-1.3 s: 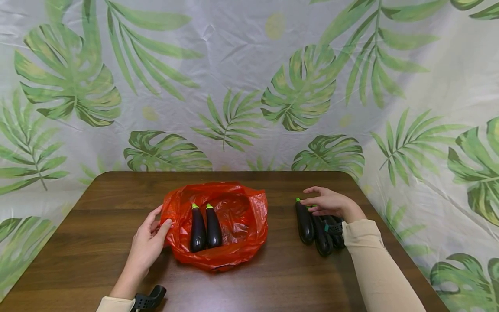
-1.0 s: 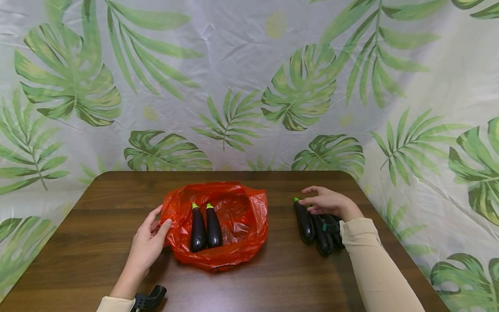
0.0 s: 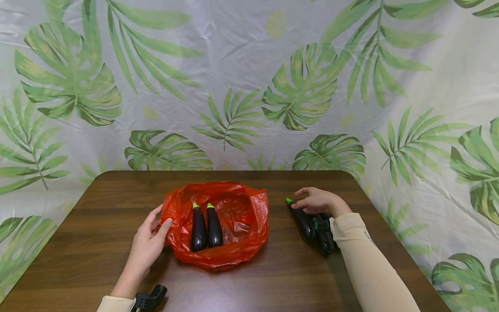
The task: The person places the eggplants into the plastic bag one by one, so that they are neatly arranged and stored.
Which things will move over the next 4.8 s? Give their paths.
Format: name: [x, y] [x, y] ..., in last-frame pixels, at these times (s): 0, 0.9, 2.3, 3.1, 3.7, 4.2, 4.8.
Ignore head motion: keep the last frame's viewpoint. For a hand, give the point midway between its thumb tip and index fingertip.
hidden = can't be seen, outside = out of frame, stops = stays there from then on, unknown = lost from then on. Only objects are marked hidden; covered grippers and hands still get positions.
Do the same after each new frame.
dark purple eggplant: [302, 220] [299, 222] [299, 223] [300, 213] [300, 202] [293, 193] [277, 186]
right hand: [296, 200] [293, 208] [293, 207] [297, 196] [297, 185] [290, 175] [273, 167]

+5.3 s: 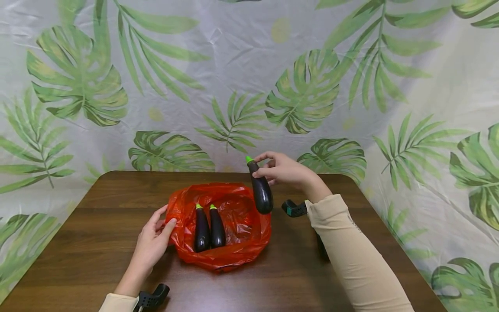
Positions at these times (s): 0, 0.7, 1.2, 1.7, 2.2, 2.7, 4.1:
dark purple eggplant: [260, 187] [237, 195] [233, 206] [231, 214] [231, 221] [231, 224] [232, 227]
right hand: [257, 168] [234, 177] [230, 189] [228, 196] [229, 204] [229, 209] [229, 213]

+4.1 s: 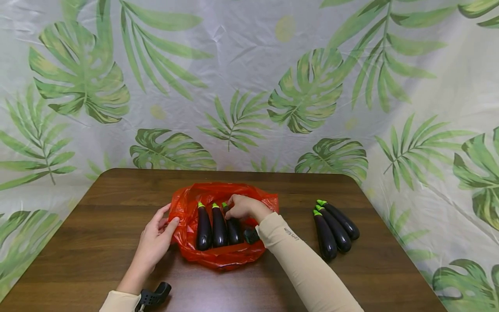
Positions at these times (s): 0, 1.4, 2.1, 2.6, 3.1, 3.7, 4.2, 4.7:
right hand: [230, 212] [226, 201] [224, 190] [237, 183] [272, 181] [304, 192] [319, 206] [323, 212]

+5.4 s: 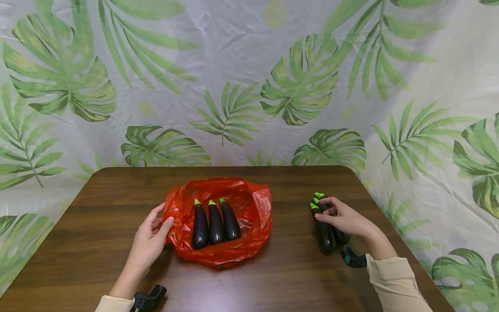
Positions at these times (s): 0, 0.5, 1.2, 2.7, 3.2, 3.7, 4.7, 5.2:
dark purple eggplant: [323, 229] [320, 230] [316, 232] [307, 239] [308, 238] [309, 237] [307, 235] [308, 224]
right hand: [320, 208] [318, 209] [313, 212] [303, 224] [306, 222] [305, 221] [307, 222] [308, 209]

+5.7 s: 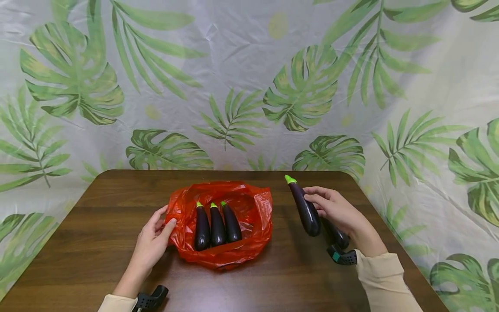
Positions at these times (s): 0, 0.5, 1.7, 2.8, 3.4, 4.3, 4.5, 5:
dark purple eggplant: [304, 206] [278, 190] [222, 198] [235, 209] [239, 213] [241, 217] stops
right hand: [305, 193] [279, 178] [222, 186] [236, 195] [240, 199] [243, 207] stops

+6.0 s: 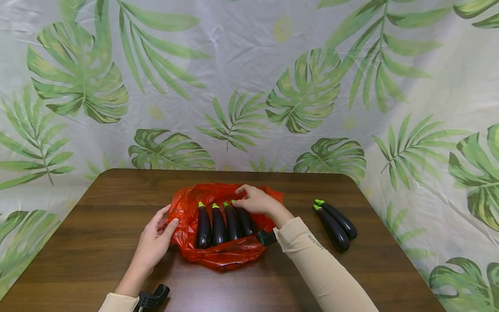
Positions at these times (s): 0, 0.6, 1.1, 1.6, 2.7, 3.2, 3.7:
right hand: [238, 198] [235, 193] [245, 190] [269, 189] [315, 193] [329, 203] [330, 207]

